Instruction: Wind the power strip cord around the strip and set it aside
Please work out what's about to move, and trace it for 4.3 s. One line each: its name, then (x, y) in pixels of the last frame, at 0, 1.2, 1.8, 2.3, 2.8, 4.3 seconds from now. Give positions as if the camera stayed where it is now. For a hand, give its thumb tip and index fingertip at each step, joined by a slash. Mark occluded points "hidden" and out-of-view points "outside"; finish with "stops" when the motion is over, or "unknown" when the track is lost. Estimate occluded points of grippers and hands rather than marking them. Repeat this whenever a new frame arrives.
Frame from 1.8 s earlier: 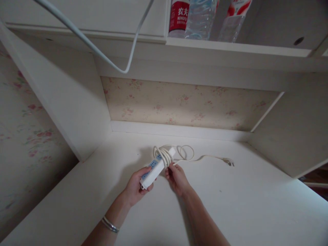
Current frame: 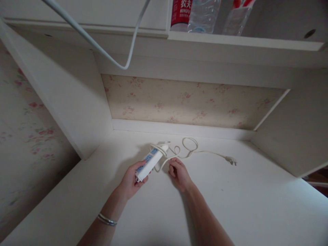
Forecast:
white power strip with blue sockets and cord: (151, 163) (152, 170) (158, 174) (143, 155) (157, 193) (108, 150)
left hand: (147, 162)/(149, 166) (151, 167)/(151, 170) (150, 175)/(153, 177) (138, 158)/(141, 162) (146, 190)/(153, 185) unknown
right hand: (169, 161)/(171, 163) (198, 154)/(193, 158) (181, 154)/(178, 154) (177, 155)/(174, 155) (172, 158)/(171, 158) (209, 152)/(208, 153)

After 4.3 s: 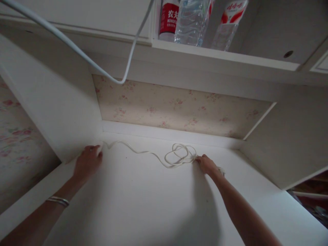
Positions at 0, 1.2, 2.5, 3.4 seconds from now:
white power strip with blue sockets and cord: (92, 153) (88, 159) (82, 169) (83, 173)
right hand: (198, 159)/(197, 160) (271, 161)/(262, 160) (138, 153)/(140, 163) (139, 164)/(132, 156)

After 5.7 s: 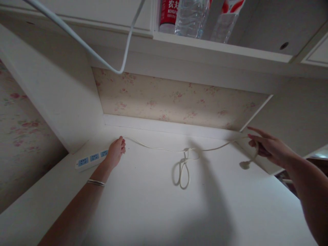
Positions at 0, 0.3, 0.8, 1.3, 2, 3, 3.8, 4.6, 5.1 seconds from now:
white power strip with blue sockets and cord: (95, 159) (94, 159) (92, 159) (89, 159) (90, 158) (91, 159) (90, 160) (85, 157) (84, 157)
left hand: (125, 137)/(125, 143) (133, 143)/(135, 143) (128, 146)/(133, 148) (130, 149)/(133, 150) (131, 155)/(134, 155) (130, 151)/(125, 143) (129, 152)/(132, 158) (120, 146)/(118, 155) (125, 145)/(129, 153)
right hand: (247, 136)/(244, 133) (221, 144)/(216, 142) (192, 140)/(199, 144) (151, 129)/(153, 138) (129, 146)/(128, 153) unknown

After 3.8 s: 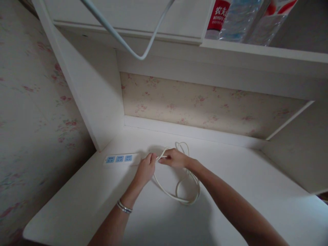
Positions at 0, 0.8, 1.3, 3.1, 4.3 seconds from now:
white power strip with blue sockets and cord: (121, 159) (114, 156) (119, 157) stops
left hand: (156, 154)/(158, 161) (146, 148)/(143, 156) (152, 147)/(155, 155) (156, 153)/(155, 153) (162, 159)/(161, 163)
right hand: (160, 161)/(159, 161) (269, 152)/(271, 157) (254, 159)/(243, 161) (155, 162)/(153, 150) (182, 148)/(182, 151)

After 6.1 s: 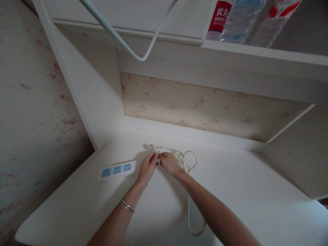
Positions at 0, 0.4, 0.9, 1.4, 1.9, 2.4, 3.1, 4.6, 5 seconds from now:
white power strip with blue sockets and cord: (118, 169) (116, 172) (116, 171) (119, 170) (117, 170) (117, 171) (120, 178) (117, 173) (112, 176)
left hand: (158, 155)/(159, 155) (156, 156)/(153, 153) (156, 157)/(156, 154) (158, 158)/(159, 158) (160, 158)/(162, 160) (162, 159)/(160, 163) (158, 157)/(161, 159) (156, 157)/(158, 159) (156, 157)/(156, 162)
right hand: (159, 154)/(159, 163) (161, 157)/(161, 160) (160, 152)/(159, 145) (164, 164)/(158, 161) (178, 155)/(181, 160) (228, 152)/(229, 155) (186, 161)/(194, 170) (163, 172)/(162, 166) (168, 172)/(168, 172)

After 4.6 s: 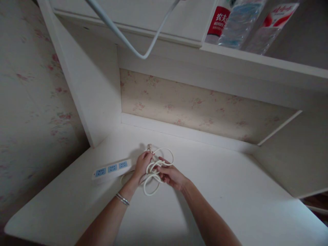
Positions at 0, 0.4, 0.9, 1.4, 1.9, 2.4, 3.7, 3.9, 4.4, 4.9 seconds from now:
white power strip with blue sockets and cord: (113, 169) (108, 171) (109, 173) (108, 172) (109, 174) (104, 177) (102, 179) (103, 179) (107, 179) (109, 180)
left hand: (152, 154)/(154, 157) (152, 154)/(152, 159) (153, 154)/(154, 162) (154, 156)/(152, 160) (155, 159)/(157, 153) (156, 159)/(156, 159) (154, 162)/(155, 160) (154, 164)/(156, 162) (153, 161)/(155, 158) (159, 162)/(159, 157)
right hand: (158, 169)/(158, 164) (163, 169)/(163, 169) (172, 157)/(169, 154) (161, 163)/(156, 160) (156, 149)/(156, 155) (156, 155)/(153, 154) (154, 156)/(155, 153) (155, 154)/(155, 152) (163, 152)/(161, 154) (162, 155)/(158, 160)

